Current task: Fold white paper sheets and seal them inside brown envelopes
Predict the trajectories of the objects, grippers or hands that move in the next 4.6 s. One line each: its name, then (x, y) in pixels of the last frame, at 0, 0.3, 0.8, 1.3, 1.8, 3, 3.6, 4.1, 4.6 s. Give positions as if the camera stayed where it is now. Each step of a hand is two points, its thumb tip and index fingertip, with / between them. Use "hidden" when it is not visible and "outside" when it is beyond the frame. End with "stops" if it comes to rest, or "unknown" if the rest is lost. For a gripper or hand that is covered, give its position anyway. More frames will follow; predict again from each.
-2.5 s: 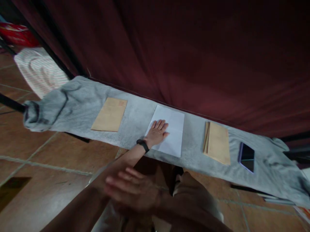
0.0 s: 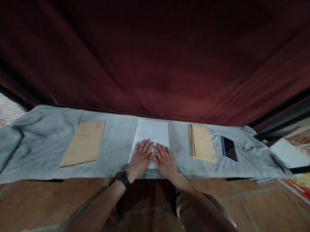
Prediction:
left hand: (152, 154)/(154, 145) (148, 155)/(144, 143) (146, 164)/(146, 149) (139, 170)/(149, 158) (141, 160)/(144, 161) (139, 144)/(137, 147) (136, 139)/(134, 143) (136, 139)/(134, 142) (138, 140)/(135, 145)
right hand: (154, 158)/(154, 148) (158, 156)/(159, 146) (169, 153)/(169, 143) (163, 173)/(161, 153) (164, 173)/(160, 156) (167, 145)/(165, 147) (166, 141)/(167, 143) (164, 140)/(166, 141) (164, 137)/(166, 138)

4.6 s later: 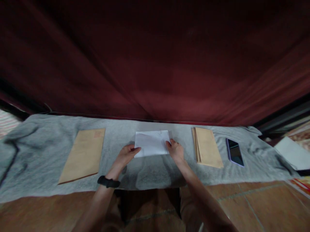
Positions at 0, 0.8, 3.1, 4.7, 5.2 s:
left hand: (141, 148)/(138, 153) (139, 146)/(137, 149) (144, 157)/(144, 154) (147, 153)/(145, 152) (142, 148)/(140, 152)
right hand: (167, 143)/(169, 143) (167, 139)/(169, 135) (158, 167)/(150, 155) unknown

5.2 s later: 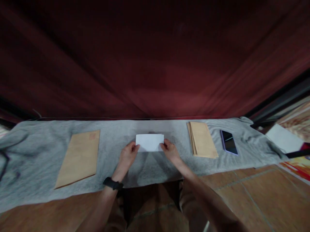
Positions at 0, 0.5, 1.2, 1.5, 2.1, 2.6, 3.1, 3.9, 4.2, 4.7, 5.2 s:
left hand: (139, 146)/(137, 150) (139, 144)/(138, 146) (139, 145)/(138, 145) (138, 144)/(136, 143) (149, 148)/(148, 139) (147, 148)/(144, 139) stops
right hand: (161, 145)/(162, 147) (161, 143)/(160, 140) (154, 146)/(152, 137) (150, 149)/(150, 140) (153, 149)/(151, 140) (158, 150)/(158, 140) (149, 147)/(148, 139) (156, 146)/(158, 137) (160, 145)/(161, 137) (153, 148)/(153, 139) (163, 143)/(163, 137)

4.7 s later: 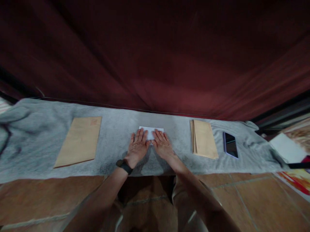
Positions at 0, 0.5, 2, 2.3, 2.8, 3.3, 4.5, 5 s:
white paper sheet: (151, 135) (151, 135) (152, 141) (150, 142) (154, 141) stops
left hand: (148, 141)/(146, 132) (148, 141)/(145, 132) (140, 140)/(140, 132) (140, 143)/(140, 136) (155, 143)/(153, 134) (151, 144)/(147, 134) stops
right hand: (153, 141)/(154, 132) (163, 137)/(165, 132) (164, 136)/(161, 133) (159, 136)/(157, 129) (148, 147)/(147, 136) (156, 144)/(157, 135) (163, 144)/(165, 135) (163, 144)/(164, 135)

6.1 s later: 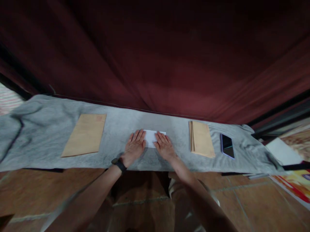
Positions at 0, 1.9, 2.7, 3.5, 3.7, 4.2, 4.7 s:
left hand: (144, 142)/(146, 132) (148, 146)/(153, 135) (148, 139)/(146, 130) (152, 140)/(151, 130) (150, 143)/(151, 134) unknown
right hand: (155, 143)/(155, 135) (148, 132)/(149, 132) (153, 135)/(156, 131) (158, 135)/(160, 127) (151, 141)/(153, 134) (160, 143)/(160, 135) (161, 141)/(162, 133)

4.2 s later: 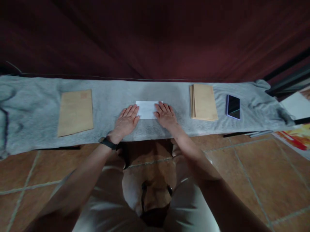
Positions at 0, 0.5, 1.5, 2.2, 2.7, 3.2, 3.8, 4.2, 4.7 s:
white paper sheet: (147, 110) (147, 110) (147, 110) (149, 108) (147, 103) (148, 113) stops
right hand: (156, 113)/(156, 105) (156, 111)/(156, 102) (161, 110)/(162, 107) (160, 109)/(161, 111) (163, 104)/(159, 104) (150, 113)/(148, 106) (153, 115)/(151, 106) (160, 112)/(162, 103) (162, 110)/(162, 108)

